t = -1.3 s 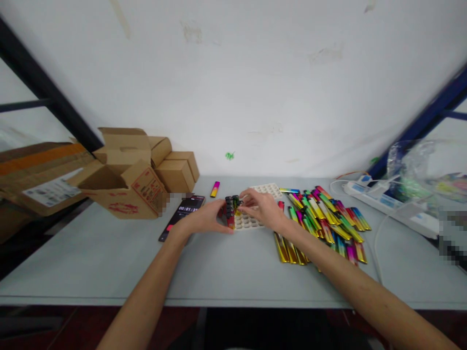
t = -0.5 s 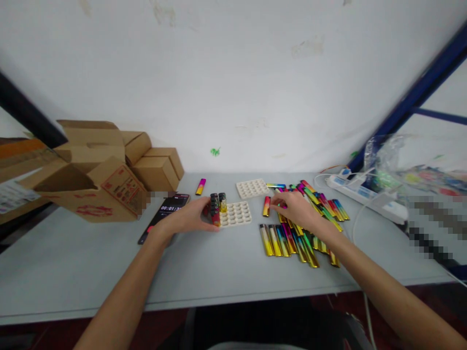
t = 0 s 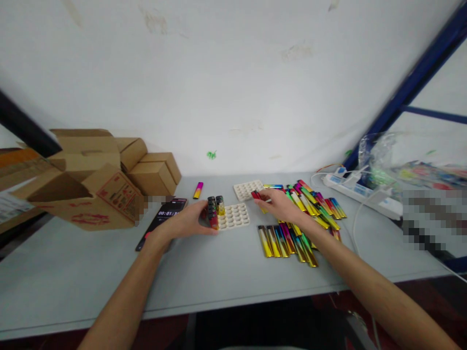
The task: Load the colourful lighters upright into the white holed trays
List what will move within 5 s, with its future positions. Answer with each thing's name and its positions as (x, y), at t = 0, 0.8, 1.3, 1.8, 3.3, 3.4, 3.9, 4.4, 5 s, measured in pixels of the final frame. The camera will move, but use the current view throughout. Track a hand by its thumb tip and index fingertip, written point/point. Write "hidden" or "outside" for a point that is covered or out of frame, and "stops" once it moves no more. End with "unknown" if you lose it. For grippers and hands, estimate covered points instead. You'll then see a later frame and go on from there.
red-gold lighter: (260, 197) (264, 202) (263, 201) (241, 207) (224, 210) stops
left hand: (217, 233)/(212, 214) (217, 233)/(212, 214) (217, 233)/(214, 213) (219, 233)/(214, 215) (222, 232)/(219, 214) (222, 232)/(219, 215) (223, 233)/(217, 214) (219, 232)/(211, 198) (220, 229)/(210, 197)
right hand: (254, 202)/(256, 203) (260, 191)/(266, 210) (257, 189)/(262, 209) (236, 204)/(236, 207) (221, 213)/(229, 218) (220, 213)/(230, 217) (250, 206)/(252, 208) (272, 196)/(271, 200) (268, 226)/(268, 219)

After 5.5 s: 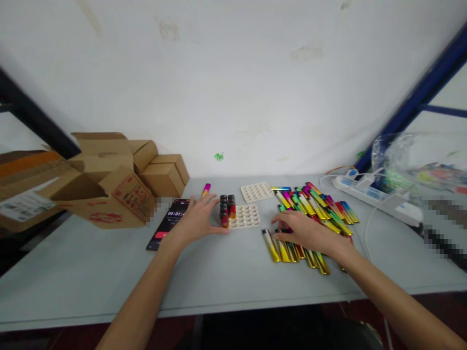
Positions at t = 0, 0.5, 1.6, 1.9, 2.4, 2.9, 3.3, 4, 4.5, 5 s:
silver-gold lighter: (281, 247) (281, 247) (275, 218) (275, 198) (275, 200) (276, 200) (245, 215) (233, 216) stops
left hand: (227, 231)/(222, 201) (229, 232)/(228, 204) (230, 232)/(225, 213) stops
right hand: (273, 236)/(273, 227) (276, 233)/(275, 228) (270, 213)/(268, 211) (270, 194)/(265, 194) (264, 197)/(282, 214) (262, 198)/(276, 212) (241, 214)/(250, 221) (234, 218)/(234, 213) (231, 220)/(235, 217) (260, 238)/(261, 223)

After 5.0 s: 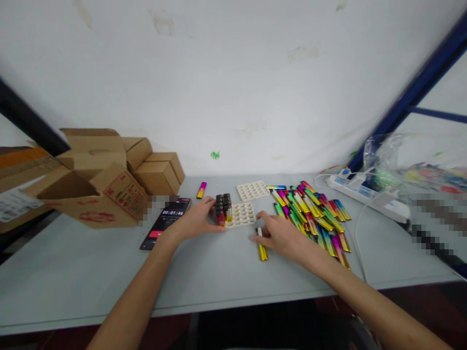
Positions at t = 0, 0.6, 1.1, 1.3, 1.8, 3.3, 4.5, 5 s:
silver-gold lighter: (261, 244) (270, 211) (277, 204) (278, 203) (258, 206) (231, 214) (245, 214) (245, 214)
green-gold lighter: (280, 212) (280, 212) (280, 212) (280, 212) (280, 212) (280, 212) (279, 188) (284, 196)
white holed tray: (237, 215) (238, 214) (238, 215) (238, 215) (239, 215) (236, 214) (251, 214) (251, 214)
left hand: (227, 230)/(219, 214) (227, 229)/(219, 214) (227, 229)/(219, 214) (228, 229)/(218, 215) (227, 229)/(220, 213) (227, 228)/(220, 213) (241, 228)/(233, 214) (239, 227)/(233, 214)
right hand: (257, 236)/(258, 221) (262, 205)/(260, 209) (263, 202)/(276, 215) (266, 204)/(274, 214) (252, 204)/(251, 210) (233, 221)/(242, 218) (271, 192)/(271, 198) (273, 196)/(281, 205)

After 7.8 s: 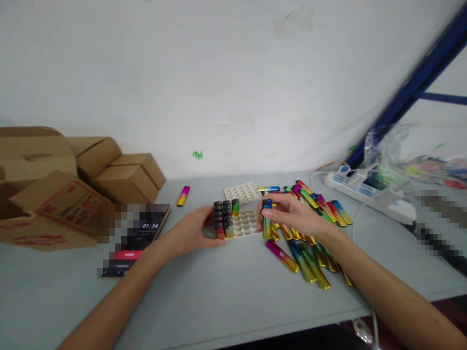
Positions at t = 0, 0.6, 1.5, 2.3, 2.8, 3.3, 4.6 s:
blue-gold lighter: (267, 219) (279, 200) (255, 218) (242, 211) stops
green-gold lighter: hidden (270, 230) (270, 230) (270, 230) (268, 228) (266, 226) (271, 206)
right hand: (263, 214)/(258, 218) (263, 196)/(280, 210) (251, 211)/(255, 223) (240, 215)/(242, 209) (240, 218)/(240, 208) (263, 239)/(273, 231) (262, 202)/(263, 206)

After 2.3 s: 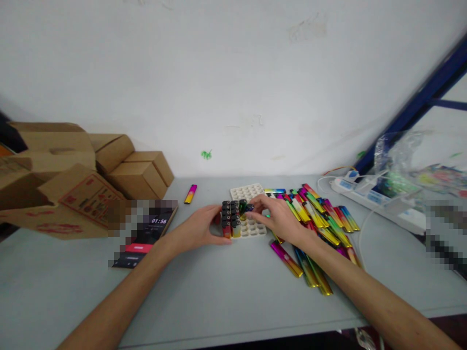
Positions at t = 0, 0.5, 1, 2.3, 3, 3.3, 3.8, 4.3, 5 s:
green-gold lighter: (277, 234) (274, 230) (272, 227) (279, 207) (288, 208) (287, 205) (268, 210) (248, 216) (245, 216)
right hand: (246, 215)/(248, 209) (246, 218)/(246, 208) (268, 241)/(278, 233) (270, 203)/(270, 208) (269, 203)/(281, 218) (271, 203)/(278, 215) (258, 213)/(255, 212) (249, 219)/(247, 214) (250, 219)/(251, 208)

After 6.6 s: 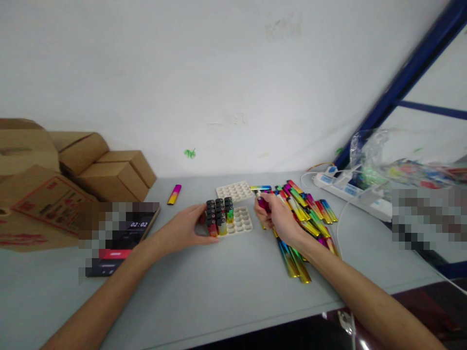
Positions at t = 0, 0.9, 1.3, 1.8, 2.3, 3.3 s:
magenta-gold lighter: (263, 204) (239, 214) (236, 218) (231, 218) stops
green-gold lighter: (261, 216) (261, 216) (261, 216) (261, 216) (261, 216) (253, 204)
right hand: (258, 194)/(266, 212) (237, 215)/(234, 210) (233, 219)/(231, 215) (232, 226)/(233, 220) (265, 200)/(263, 202) (249, 205)/(249, 203)

